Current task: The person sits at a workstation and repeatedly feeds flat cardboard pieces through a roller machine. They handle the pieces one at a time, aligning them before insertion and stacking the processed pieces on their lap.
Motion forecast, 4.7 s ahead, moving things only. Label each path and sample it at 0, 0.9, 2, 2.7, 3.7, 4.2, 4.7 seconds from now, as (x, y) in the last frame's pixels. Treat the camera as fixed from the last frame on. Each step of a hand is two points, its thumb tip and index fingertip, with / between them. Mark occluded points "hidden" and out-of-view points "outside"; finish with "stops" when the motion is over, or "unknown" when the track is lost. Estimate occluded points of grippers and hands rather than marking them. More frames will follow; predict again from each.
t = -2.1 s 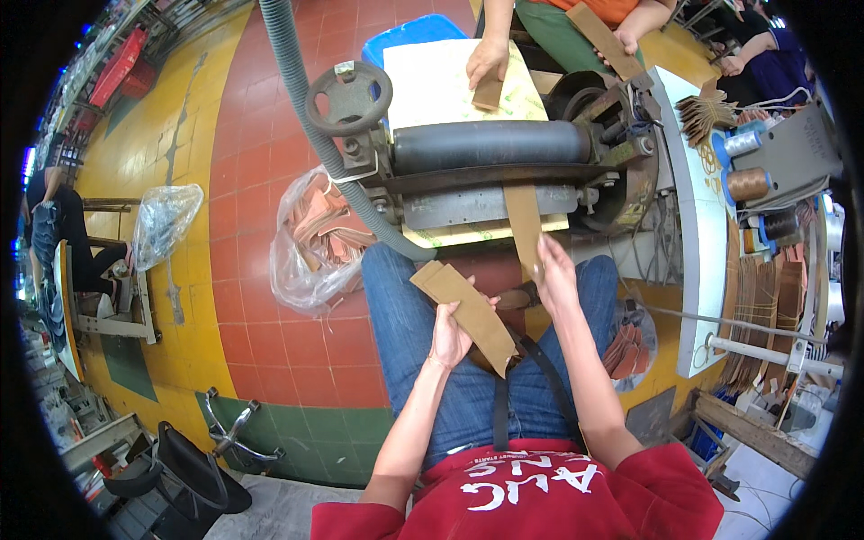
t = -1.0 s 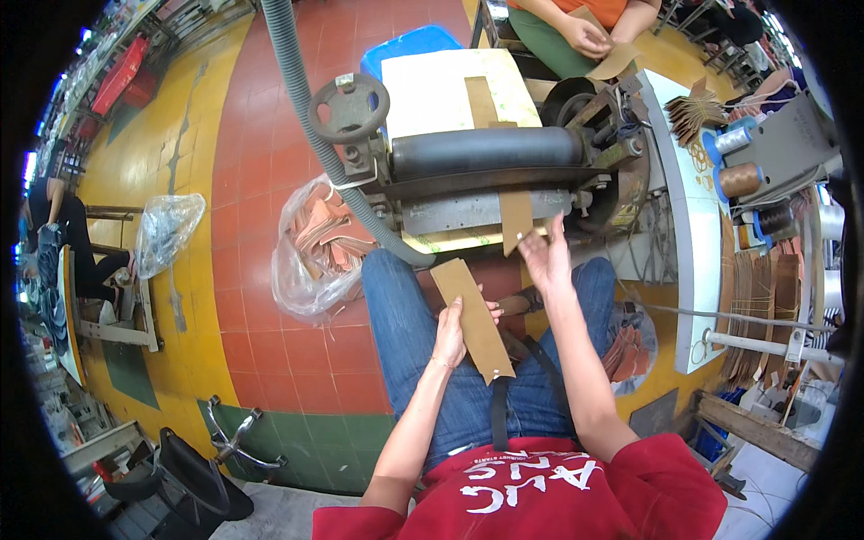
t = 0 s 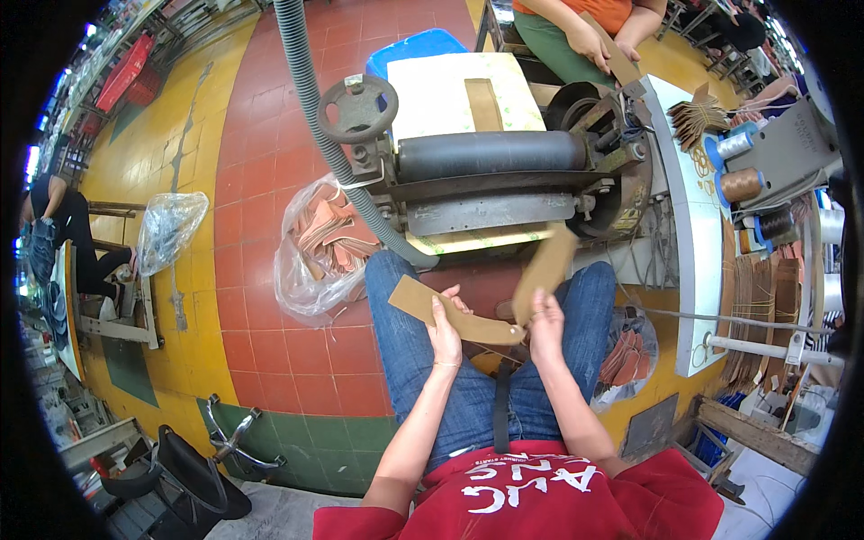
brown cardboard strip: (543, 273) (510, 233) (498, 98) (498, 98) hidden hidden hidden
brown cardboard strip: (454, 316) (452, 313) (514, 288) (516, 259) (530, 119) stops
yellow rubber band: hidden hidden hidden hidden hidden (659, 316) (687, 102)
left hand: (433, 296)/(454, 287) (459, 295)/(469, 287) (482, 305)/(482, 294) (478, 307)/(478, 299) (454, 290)/(455, 287) (458, 289)/(460, 287) (447, 288)/(449, 285)
right hand: (539, 292)/(530, 292) (518, 251)/(511, 249) (517, 290)/(510, 292) (523, 284)/(512, 283) (676, 343)/(692, 349) (676, 306)/(674, 309) (687, 98)/(689, 107)

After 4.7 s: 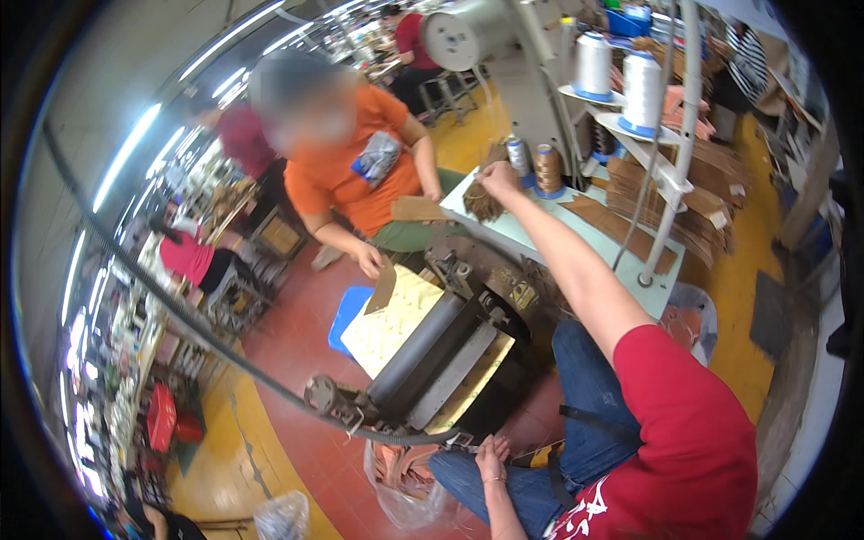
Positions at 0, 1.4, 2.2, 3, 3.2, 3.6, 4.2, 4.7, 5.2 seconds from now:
bundle of brown cardboard strips: (617, 229) (544, 245) (477, 453) (534, 466) (497, 476) (492, 491) (524, 484) (456, 523) (484, 447)
yellow rubber band: hidden hidden (501, 423) (509, 431) (504, 427) (500, 421) (529, 431) (604, 347) hidden
left hand: (488, 438)/(492, 434) (504, 437)/(504, 429) (498, 442)/(477, 422) (534, 449)/(508, 434) (511, 466)/(487, 441) (496, 480)/(482, 453) (520, 473)/(517, 459) (439, 527)/(437, 506) (478, 452)/(478, 413)
right hand: (475, 175)/(485, 175) (554, 253)/(544, 235) (526, 428)/(522, 416) (527, 440)/(519, 431) (516, 428)/(521, 424) (507, 413)/(515, 411) (528, 411)/(538, 417) (583, 336)/(585, 350) (519, 459)/(537, 434)

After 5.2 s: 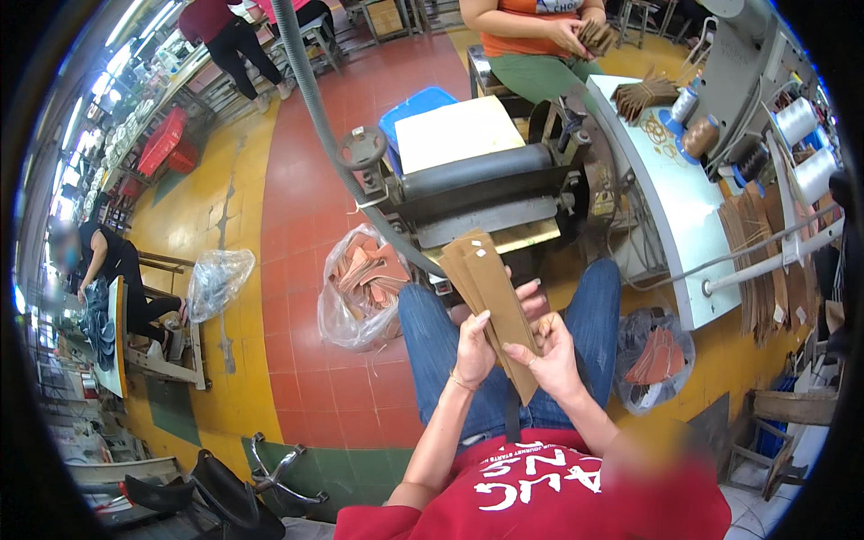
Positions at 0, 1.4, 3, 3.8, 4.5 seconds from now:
bundle of brown cardboard strips: (491, 308) (456, 265) (446, 307) (448, 285) (454, 317)
brown cardboard strip: hidden (497, 285) (504, 253) (462, 139) (462, 139)
brown cardboard strip: hidden hidden (456, 306) (485, 297) (500, 232)
left hand: (488, 309)/(507, 270) (481, 264)/(479, 259) (437, 293)/(452, 284) (469, 286)/(470, 287) (446, 304)/(460, 296)
right hand: (511, 345)/(540, 333) (513, 335)/(536, 328) (513, 259)/(531, 258) (500, 322)/(525, 320) (507, 226)/(523, 229)

